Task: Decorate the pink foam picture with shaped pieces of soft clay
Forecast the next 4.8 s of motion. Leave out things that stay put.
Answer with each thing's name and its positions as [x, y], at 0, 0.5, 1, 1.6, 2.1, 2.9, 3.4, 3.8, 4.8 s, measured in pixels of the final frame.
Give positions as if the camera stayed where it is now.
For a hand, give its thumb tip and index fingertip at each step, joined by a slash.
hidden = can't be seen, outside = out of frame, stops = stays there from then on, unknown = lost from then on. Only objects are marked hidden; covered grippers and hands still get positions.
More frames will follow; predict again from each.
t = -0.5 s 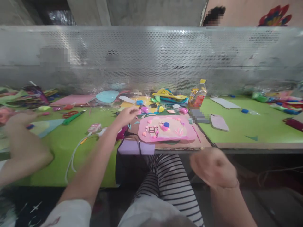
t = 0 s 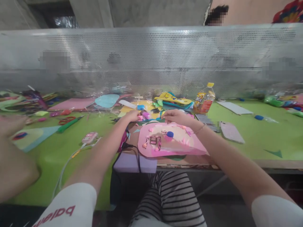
pink clay lump in plastic wrap: [145, 115] [159, 116] [160, 121] [159, 124] [160, 122] [159, 122] [160, 122] [160, 120] [159, 120]
left hand: [143, 120]/[140, 118] [158, 119]/[155, 119] [159, 123]/[152, 123] [159, 125]/[156, 128] [159, 123]/[153, 126] [160, 122]/[151, 123] [161, 123]/[152, 124] [159, 120]/[152, 123] [159, 121]/[160, 120]
right hand: [164, 118]/[163, 121] [165, 120]/[163, 119] [165, 119]/[164, 120] [163, 124]/[162, 123] [165, 123]/[163, 122] [164, 124]/[165, 124] [166, 122]/[169, 124] [167, 118]/[166, 119] [173, 116]/[168, 115]

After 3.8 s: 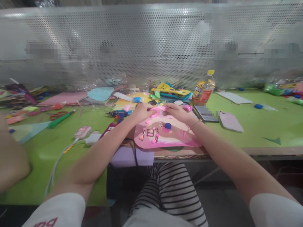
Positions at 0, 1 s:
left hand: [155, 111]/[148, 114] [155, 112]/[157, 111]
right hand: [164, 109]/[163, 110] [170, 106]/[165, 106]

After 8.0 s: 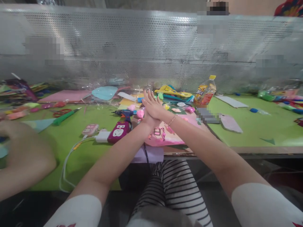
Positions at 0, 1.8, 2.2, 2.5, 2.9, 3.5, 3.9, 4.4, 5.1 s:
small shaped pink clay piece: hidden hidden [151, 110] [153, 111] [155, 111] [169, 111] [170, 110] [168, 107] [168, 108]
right hand: [143, 102]/[143, 93] [146, 100]/[146, 91] [154, 91]/[148, 83] [163, 98]/[159, 97] [166, 110]/[164, 110] [177, 104]/[177, 103] [176, 104]/[175, 101] [174, 105]/[172, 104] [173, 106]/[174, 106]

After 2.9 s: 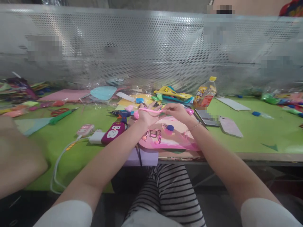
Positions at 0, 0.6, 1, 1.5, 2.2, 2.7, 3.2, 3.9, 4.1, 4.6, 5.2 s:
small shaped pink clay piece: [152, 112] [166, 112] [167, 111] [165, 109] [165, 109] [165, 110] [165, 109] [165, 111] [165, 111] stops
left hand: [144, 102]/[156, 100] [163, 112]/[166, 108] [162, 113]/[163, 109] [161, 109]/[159, 107] stops
right hand: [162, 112]/[161, 111] [175, 105]/[174, 105] [173, 105]/[172, 102] [171, 106]/[170, 105] [171, 107]/[172, 107] [169, 110]/[170, 108] [170, 108]/[171, 107] [169, 110]/[167, 107] [168, 113]/[166, 108] [167, 114]/[167, 111] [167, 112]/[167, 111]

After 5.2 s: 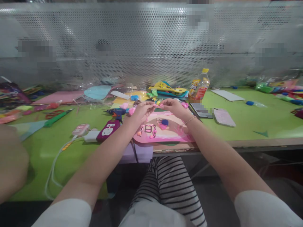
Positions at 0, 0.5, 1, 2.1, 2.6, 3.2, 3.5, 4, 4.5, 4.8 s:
left hand: [153, 106]/[153, 103] [156, 107]/[156, 104] [157, 107]/[155, 104] [160, 108]/[158, 107] [160, 111]/[159, 108] [159, 111]/[160, 108] [159, 111]/[158, 108] [159, 111]/[156, 107] [160, 109]/[156, 108] [160, 109]/[156, 108]

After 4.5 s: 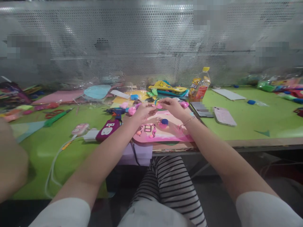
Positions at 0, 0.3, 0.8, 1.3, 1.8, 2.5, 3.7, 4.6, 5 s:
small shaped pink clay piece: [159, 106] [159, 106] [159, 107] [158, 107] [158, 107] [164, 116] [166, 120] stops
left hand: [160, 108]/[156, 107] [159, 108]/[156, 107] [160, 105]/[156, 105] [157, 103]/[156, 105] [159, 104]/[156, 106] [166, 114]/[163, 114] [167, 122]/[165, 120] [165, 123]/[165, 121] [168, 122]/[165, 121]
right hand: [160, 105]/[158, 104] [160, 105]/[159, 104] [159, 105]/[156, 102] [158, 105]/[157, 104] [158, 106]/[157, 105] [164, 115]/[162, 113] [164, 120]/[171, 120] [163, 118]/[172, 120] [165, 121]/[173, 121]

